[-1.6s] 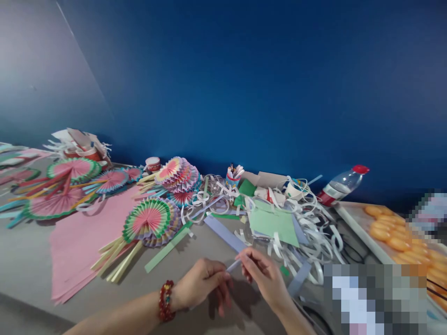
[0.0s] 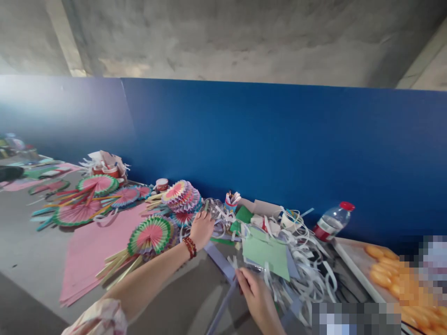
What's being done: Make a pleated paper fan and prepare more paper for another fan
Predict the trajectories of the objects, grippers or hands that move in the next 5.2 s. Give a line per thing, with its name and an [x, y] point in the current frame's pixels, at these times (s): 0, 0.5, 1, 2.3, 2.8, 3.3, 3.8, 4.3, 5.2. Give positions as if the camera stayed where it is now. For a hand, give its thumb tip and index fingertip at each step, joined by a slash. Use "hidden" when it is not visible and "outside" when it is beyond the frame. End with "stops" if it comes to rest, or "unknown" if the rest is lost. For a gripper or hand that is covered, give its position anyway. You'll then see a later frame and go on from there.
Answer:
narrow folded lavender paper strip: [223, 305] [221, 297] [214, 287] [207, 295] [197, 299] [178, 254] [186, 250] stops
narrow folded lavender paper strip: [216, 218] [231, 263] [227, 275] [197, 247] stops
pink pleated paper fan with green rim: [149, 235] [149, 235] [149, 235] [150, 232] [147, 233] [133, 242] [201, 286] [203, 286] [201, 305]
left hand: [219, 226]/[218, 223] [223, 263]/[227, 267] [224, 284]/[219, 296] [145, 238]/[146, 218] [142, 232]/[140, 214] [125, 246]/[120, 223] [189, 287]/[188, 256] [191, 297]/[200, 274] [192, 301]/[202, 291]
right hand: [235, 271]/[236, 284] [237, 270]/[234, 265] [237, 273]/[237, 288] [224, 293]/[215, 285] [214, 299]/[212, 304] [199, 244]/[195, 241] [241, 324]/[235, 318] [219, 319]/[213, 295] [228, 299]/[218, 294]

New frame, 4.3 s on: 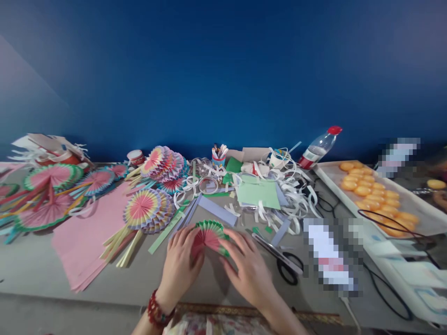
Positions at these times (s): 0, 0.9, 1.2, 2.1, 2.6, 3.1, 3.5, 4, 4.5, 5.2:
pink pleated paper fan with green rim: [207, 237] [209, 250] [209, 253] [208, 253] [209, 248] [212, 249] [214, 246] [217, 248] [215, 243] [216, 243]
left hand: [199, 249]/[202, 229] [200, 252]/[207, 241] [202, 248]/[202, 235] [206, 240]/[206, 223] [206, 236]/[206, 222] [205, 233]/[207, 222] [217, 244]/[212, 214] [211, 235]/[210, 213] [202, 226]/[203, 214] [211, 234]/[211, 228]
right hand: [227, 257]/[218, 242] [231, 240]/[222, 239] [231, 238]/[226, 237] [229, 226]/[225, 229] [229, 225]/[224, 221] [229, 232]/[230, 223] [230, 227]/[231, 218] [238, 231]/[236, 219] [243, 234]/[242, 224] [230, 229]/[232, 216]

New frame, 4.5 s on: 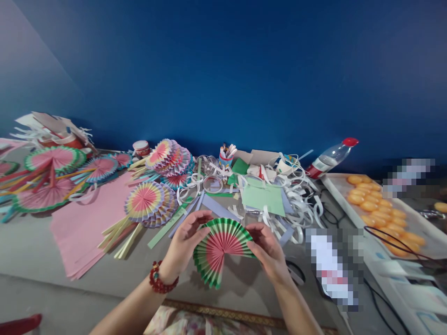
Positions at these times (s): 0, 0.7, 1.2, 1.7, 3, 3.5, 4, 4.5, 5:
pink pleated paper fan with green rim: [221, 247] [223, 247] [223, 244] [223, 244] [221, 238] stops
left hand: [208, 226]/[209, 214] [217, 236]/[216, 230] [222, 242]/[220, 244] [224, 241]/[221, 241] [217, 242]/[218, 245] stops
right hand: [250, 240]/[248, 229] [236, 233]/[239, 219] [233, 232]/[235, 218] [231, 229]/[234, 216] [231, 241]/[223, 242] [231, 242]/[224, 243] [233, 240]/[226, 243] stops

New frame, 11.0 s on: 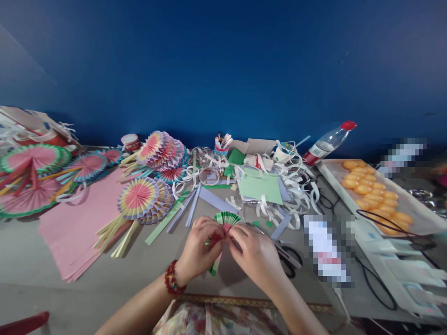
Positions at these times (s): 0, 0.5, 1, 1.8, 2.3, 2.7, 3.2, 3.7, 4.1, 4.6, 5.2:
narrow folded lavender paper strip: [193, 206] [193, 206] [193, 206] [193, 206] [194, 210] [208, 206] [224, 243] [226, 236] [227, 233] [230, 233] [229, 245]
pink pleated paper fan with green rim: [224, 234] [222, 233] [220, 227] [222, 240] [216, 244] [213, 250] stops
left hand: [220, 239]/[223, 242] [219, 236]/[219, 240] [216, 233]/[216, 236] [216, 250]/[219, 250] [212, 247]/[213, 253] [191, 224]/[194, 228] [216, 225]/[216, 223] [215, 221]/[215, 230] [212, 219]/[210, 225] [226, 233]/[222, 236] [219, 241]/[220, 245]
right hand: [235, 237]/[230, 239] [241, 238]/[237, 245] [286, 245]/[285, 248] [245, 222]/[239, 222] [189, 206]/[191, 202] [203, 199]/[206, 196] [223, 237]/[225, 228] [223, 236]/[230, 235] [230, 242]/[231, 252] [236, 240]/[236, 246] [244, 249]/[242, 253]

